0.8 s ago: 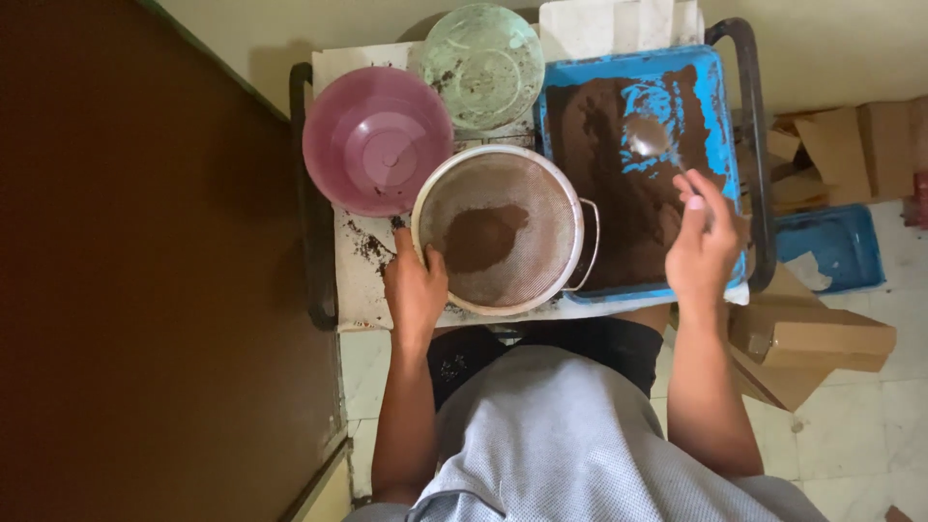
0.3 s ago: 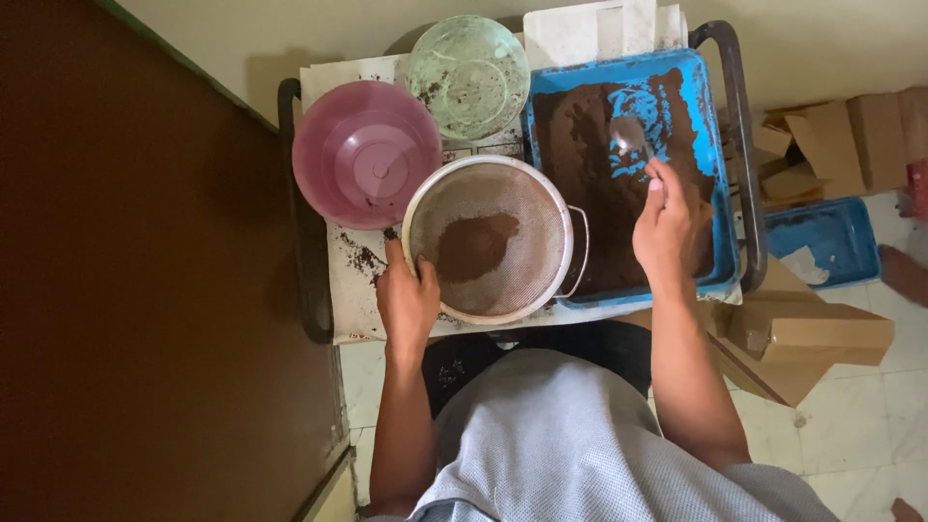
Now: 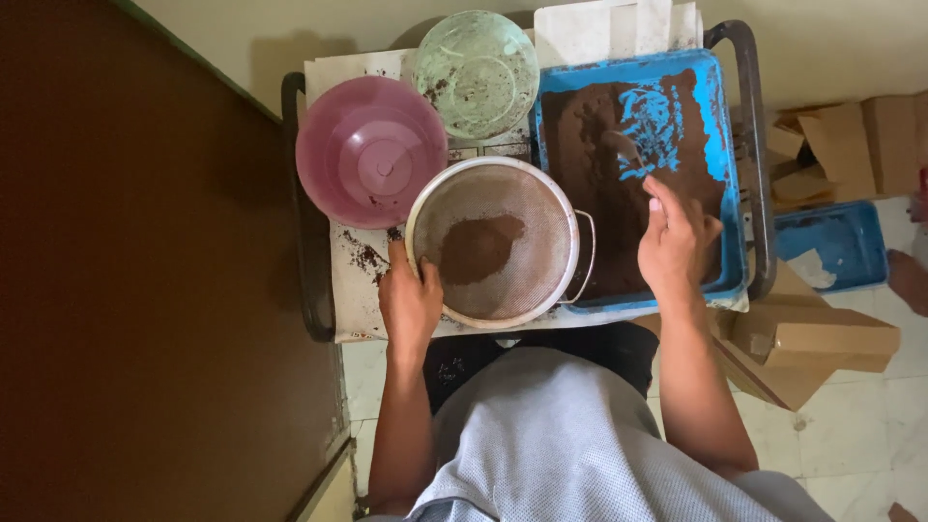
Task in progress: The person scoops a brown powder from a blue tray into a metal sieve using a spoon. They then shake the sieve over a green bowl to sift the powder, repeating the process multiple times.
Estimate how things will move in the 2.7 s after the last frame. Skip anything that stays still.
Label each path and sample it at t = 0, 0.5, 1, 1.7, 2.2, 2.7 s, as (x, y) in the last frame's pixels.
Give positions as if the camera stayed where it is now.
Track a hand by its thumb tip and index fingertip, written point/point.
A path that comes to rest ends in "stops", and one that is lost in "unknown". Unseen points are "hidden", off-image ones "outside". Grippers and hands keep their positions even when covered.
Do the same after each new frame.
metal spoon: (634, 162) (651, 177) (587, 171) (648, 136) (635, 140) (617, 159)
right hand: (655, 202)/(647, 182) (686, 228)/(675, 207) (639, 258)/(623, 225) (662, 175)/(661, 156) (649, 184)/(648, 161) (632, 212)/(625, 188)

